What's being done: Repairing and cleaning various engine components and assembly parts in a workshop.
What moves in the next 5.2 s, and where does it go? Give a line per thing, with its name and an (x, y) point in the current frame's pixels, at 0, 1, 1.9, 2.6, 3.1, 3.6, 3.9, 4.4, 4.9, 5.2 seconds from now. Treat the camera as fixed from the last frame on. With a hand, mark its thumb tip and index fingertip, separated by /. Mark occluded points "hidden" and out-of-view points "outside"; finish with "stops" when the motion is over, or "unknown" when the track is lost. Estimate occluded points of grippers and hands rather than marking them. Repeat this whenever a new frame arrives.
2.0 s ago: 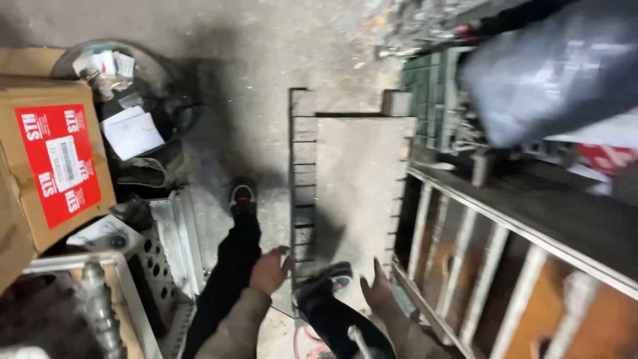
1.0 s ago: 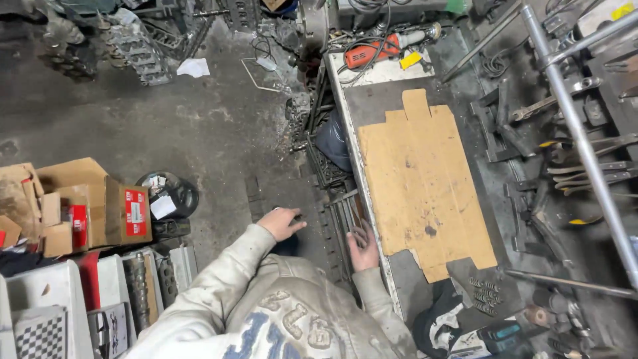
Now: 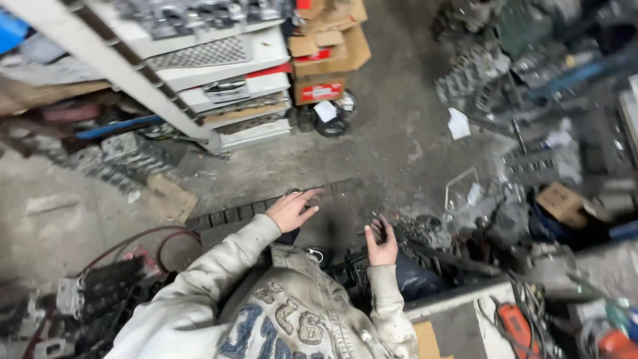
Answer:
left hand: (316, 211)/(321, 191) (154, 213)/(154, 190) (107, 260)/(90, 261) (37, 263)/(14, 277) outside outside outside outside outside outside
right hand: (367, 230)/(380, 217) (193, 205)/(204, 183) (116, 221)/(103, 207) (67, 213)/(56, 197) outside outside outside outside outside outside

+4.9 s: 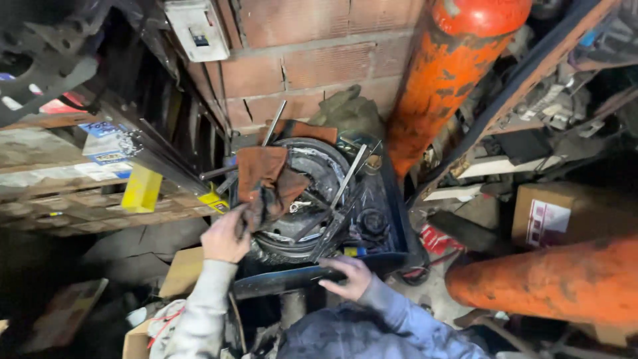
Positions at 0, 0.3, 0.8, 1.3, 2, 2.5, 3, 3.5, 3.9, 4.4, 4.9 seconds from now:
orange leather welding glove: (267, 184) (338, 187) (432, 157) (382, 209) (393, 216) (391, 221) (391, 221) (391, 221) (391, 221) hidden hidden
wheel rim turntable with welded metal frame: (304, 199) (304, 199) (304, 199) (290, 201) (297, 195) (293, 201) (297, 195) (309, 175) (299, 180) (290, 176) (290, 176)
left hand: (247, 229)/(247, 206) (318, 230)/(338, 177) (386, 164)/(379, 148) (313, 236)/(298, 250) (377, 244)/(369, 238) (354, 252)/(327, 238) (384, 222)/(362, 195) (334, 243)/(329, 234) (299, 282)/(298, 270) outside outside
right hand: (327, 285)/(325, 260) (380, 231)/(390, 162) (444, 163)/(449, 146) (399, 231)/(403, 217) (412, 235)/(416, 223) (377, 150)/(377, 136) (379, 161)/(373, 153) (371, 318)/(348, 307) (346, 358)/(314, 352) outside (270, 330)/(261, 327)

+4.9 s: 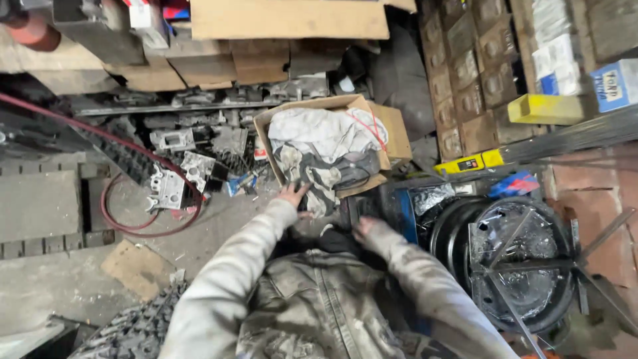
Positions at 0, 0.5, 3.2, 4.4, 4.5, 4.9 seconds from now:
left hand: (310, 219)/(310, 195) (309, 190)/(302, 179) outside outside outside outside
right hand: (353, 238)/(355, 228) (312, 192)/(303, 165) outside outside outside outside

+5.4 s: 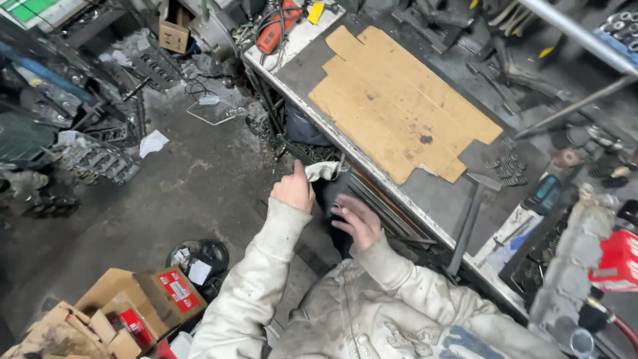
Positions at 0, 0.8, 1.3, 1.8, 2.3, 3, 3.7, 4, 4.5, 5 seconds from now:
black and white rag: (329, 184) (301, 128) (209, 123) (216, 177) (227, 153) (351, 64) (342, 38) stops
orange die grinder with wire brush: (280, 24) (280, 24) (280, 24) (280, 24) (280, 24) (280, 24) (292, 10) (289, 10) (371, 68) (404, 95)
left hand: (306, 184)/(297, 165) (303, 117)/(299, 107) (208, 125)/(197, 114) (243, 187)/(242, 179) (254, 159)/(252, 148) (287, 26)/(270, 2) (283, 30)/(274, 7) (292, 30)/(277, 7) (341, 71)/(349, 55) outside/(431, 45)
right hand: (350, 207)/(344, 195) (298, 111)/(292, 93) (244, 130)/(206, 81) (223, 188)/(182, 161) (240, 166)/(222, 140) (358, 102)/(382, 72) (331, 129)/(350, 116) (328, 117)/(343, 106) (371, 76)/(370, 76) (409, 84)/(422, 77)

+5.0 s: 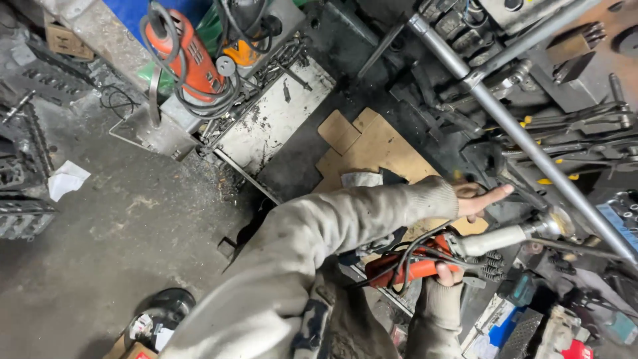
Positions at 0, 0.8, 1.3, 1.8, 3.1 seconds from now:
orange die grinder with wire brush: (429, 259) (391, 225) stops
long dark bolt: (296, 77) (296, 77) (304, 74) (289, 118) hidden
small thin metal bit: (286, 91) (286, 91) (277, 94) (257, 158) hidden
left hand: (502, 198)/(463, 221) (301, 105)/(291, 113) (282, 88)/(280, 96) (260, 174)/(252, 162) (188, 287)/(187, 279)
right hand: (438, 258)/(443, 231) (379, 191)/(388, 170) (302, 85)/(308, 70) (296, 136)/(294, 134) (266, 295)/(270, 282)

